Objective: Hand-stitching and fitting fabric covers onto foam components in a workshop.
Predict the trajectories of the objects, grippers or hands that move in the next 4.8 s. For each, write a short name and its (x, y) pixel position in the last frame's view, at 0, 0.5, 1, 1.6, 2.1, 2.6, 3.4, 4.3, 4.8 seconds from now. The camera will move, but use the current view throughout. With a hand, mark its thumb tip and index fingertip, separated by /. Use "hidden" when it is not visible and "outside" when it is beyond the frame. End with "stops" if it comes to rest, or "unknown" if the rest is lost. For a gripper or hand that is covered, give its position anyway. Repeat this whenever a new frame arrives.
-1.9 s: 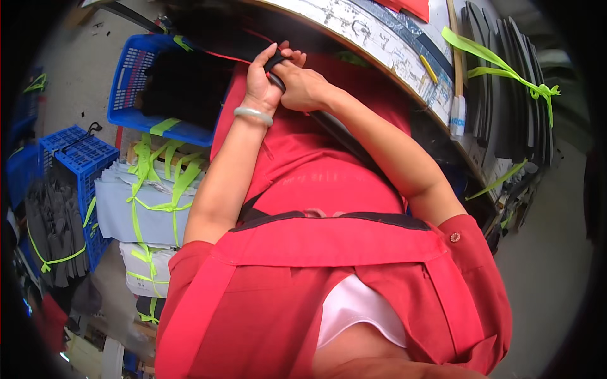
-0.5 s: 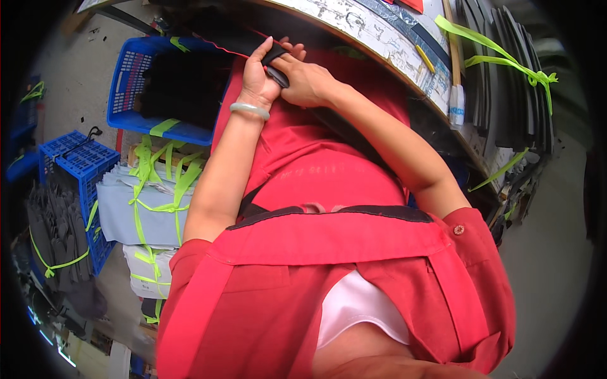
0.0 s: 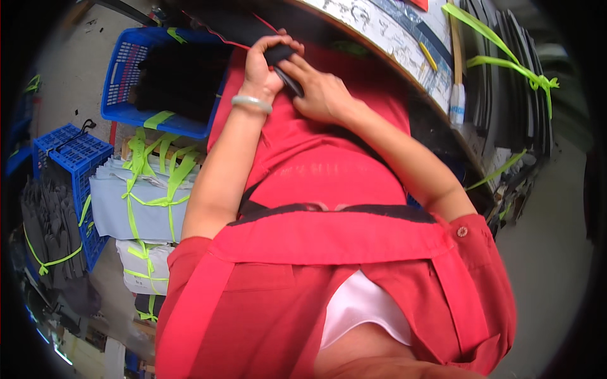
black and red fabric strap cover: (245, 30) (245, 30) (253, 32) (253, 32) (246, 27) (251, 30) (257, 29) (276, 50) (277, 51)
gray foam strip: (294, 87) (333, 114) (294, 86) (291, 82) (282, 75) (283, 78) (294, 86) (280, 76) (289, 85)
right hand: (299, 96)/(284, 67) (289, 82)/(278, 63) (302, 94)/(289, 71) (295, 90)/(282, 68) (290, 83)/(272, 54) (291, 89)/(281, 67) (300, 98)/(288, 69) (289, 88)/(280, 67) (300, 99)/(289, 74)

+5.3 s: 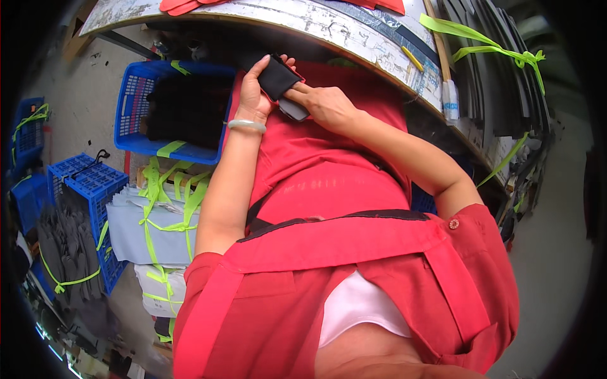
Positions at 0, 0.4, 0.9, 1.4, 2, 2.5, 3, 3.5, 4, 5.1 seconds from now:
black and red fabric strap cover: (276, 78) (267, 75) (270, 70) (191, 72) (340, 19) (294, 54) (204, 69) (210, 71) (198, 58) (222, 52)
gray foam strip: (293, 110) (275, 97) hidden hidden hidden hidden hidden hidden hidden hidden
left hand: (276, 59)/(283, 61) (265, 60)/(273, 57) (267, 61)/(278, 58) (257, 120)/(260, 107) (314, 128)/(312, 167) (284, 82)/(293, 91) (245, 74)/(251, 73) (250, 88)/(251, 82) (269, 101)/(272, 96) (260, 94)/(267, 92)
right hand: (303, 104)/(292, 97) (298, 103)/(278, 87) (276, 86)/(263, 79) (260, 74)/(256, 51) outside (278, 3)/(265, 15) (293, 68)/(288, 57) (286, 127)/(292, 126) (265, 91)/(266, 83) (269, 81)/(275, 77)

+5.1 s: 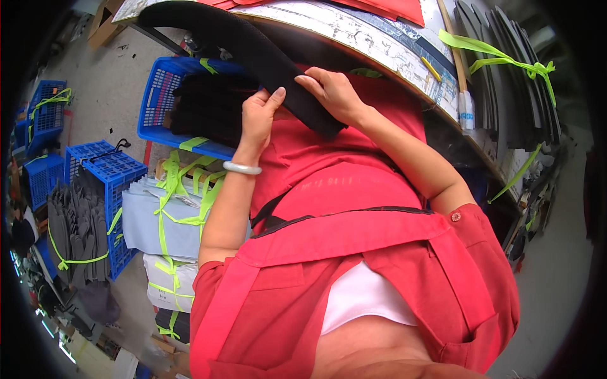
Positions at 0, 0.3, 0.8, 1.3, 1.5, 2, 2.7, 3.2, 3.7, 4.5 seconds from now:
black and red fabric strap cover: (256, 51) (263, 80) (269, 93) (215, 64) (249, 124) (270, 166) (281, 151) (286, 149) (308, 116) (292, 126)
yellow-handled needle awl: (431, 68) (431, 68) (431, 68) (431, 68) (431, 68) (431, 68) (431, 68) (431, 68) (410, 69) (342, 78)
left hand: (289, 94)/(296, 92) (277, 82)/(282, 79) (223, 58)/(226, 60) (218, 20)/(218, 24) (280, 93)/(280, 86) (304, 108)/(302, 109) (300, 90)/(309, 102) (314, 93)/(320, 98) (325, 65)/(333, 58) (298, 61)/(304, 60)
right hand: (299, 81)/(304, 79) (291, 101)/(300, 99) (294, 115)/(307, 109) (287, 104)/(284, 92) (289, 19)/(282, 7) (284, 81)/(284, 75) (311, 68)/(313, 93) (311, 70)/(312, 77) (406, 53)/(409, 52) (339, 92)/(333, 88)

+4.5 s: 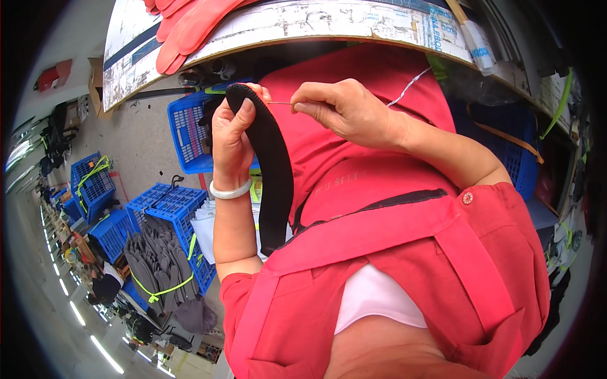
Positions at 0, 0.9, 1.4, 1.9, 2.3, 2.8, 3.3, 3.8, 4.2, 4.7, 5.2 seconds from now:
black and red fabric strap cover: (273, 161) (281, 163) (281, 168) (282, 172) (272, 173) (281, 171) (273, 174) stops
yellow-handled needle awl: (287, 103) (283, 108) (282, 112) (278, 117) (285, 113) (273, 119) (281, 109) (275, 118) (283, 108) (274, 124) (287, 113)
left hand: (247, 102)/(257, 91) (249, 102)/(256, 93) (247, 107)/(254, 95) (240, 109)/(250, 99) (237, 112)/(244, 103) (259, 116)/(264, 106) (249, 116)/(253, 107) (272, 118)/(273, 113) (250, 117)/(254, 106) (262, 123)/(266, 113) (259, 122)/(267, 115)
right hand: (303, 107)/(297, 104) (297, 114)/(290, 120) (300, 117)/(290, 117) (293, 119)/(283, 130) (297, 116)/(295, 119) (284, 116)/(281, 121) (295, 112)/(296, 120) (286, 118)/(288, 118) (294, 105)/(297, 115) (288, 122)/(289, 129) (303, 109)/(305, 115)

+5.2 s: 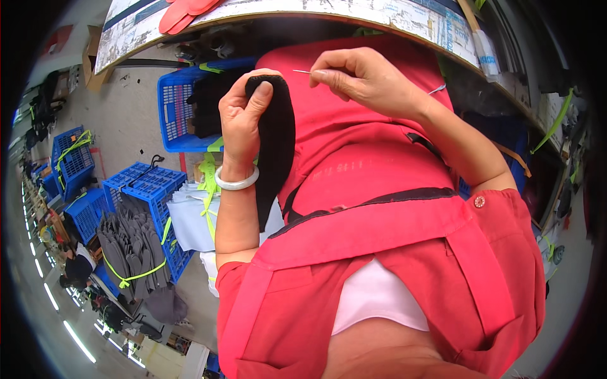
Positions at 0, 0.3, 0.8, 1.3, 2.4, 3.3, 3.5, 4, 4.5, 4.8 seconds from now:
black and red fabric strap cover: (277, 144) (282, 140) (290, 141) (284, 145) (294, 154) (284, 153) (286, 148) (291, 143) (296, 134) (214, 89)
yellow-handled needle awl: (304, 72) (300, 82) (304, 86) (307, 89) (331, 78) (424, 1) stops
left hand: (268, 83)/(276, 77) (291, 96)/(293, 85) (304, 103)/(305, 96) (296, 102)/(297, 94) (319, 117)/(321, 105) (320, 105)/(316, 105) (318, 102)/(315, 105) (315, 104)/(315, 109) (311, 116)/(312, 113) (193, 55)/(203, 53)
right hand: (317, 76)/(317, 84) (314, 84)/(313, 81) (318, 59)/(317, 72) (321, 90)/(321, 92) (348, 73)/(345, 69) (294, 74)/(304, 72) (292, 65)/(302, 68) (309, 48)/(314, 59) (310, 24)/(312, 32) (273, 126)/(277, 129)

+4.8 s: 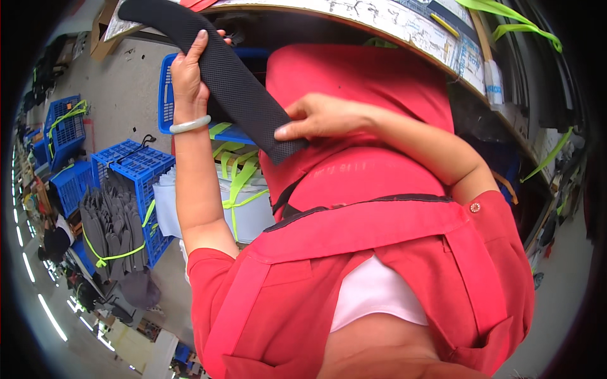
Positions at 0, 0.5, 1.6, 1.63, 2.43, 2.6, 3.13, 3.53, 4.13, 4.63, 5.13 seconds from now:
black and red fabric strap cover: (226, 74) (232, 68) (213, 76) (211, 78) (243, 91) (232, 77) (211, 77) (218, 118) hidden hidden hidden
red fabric strap cover: hidden hidden outside outside outside outside outside outside outside outside (399, 54)
left hand: (210, 35)/(220, 36) (286, 107)/(291, 105) (270, 62)/(282, 57) (273, 63)/(284, 57) (198, 87)/(208, 80) (266, 77)/(272, 71) (290, 90)/(294, 83) (263, 112)/(265, 112) (270, 113)/(274, 109) (280, 41)/(290, 36) outside
right hand: (279, 121)/(281, 124) (284, 107)/(292, 108) (309, 75)/(302, 73) (310, 74)/(302, 72) (318, 90)/(315, 91) (312, 88)/(311, 93) (295, 82)/(300, 81) (288, 84)/(289, 88) (316, 47)/(312, 37) outside (453, 127)/(451, 103)

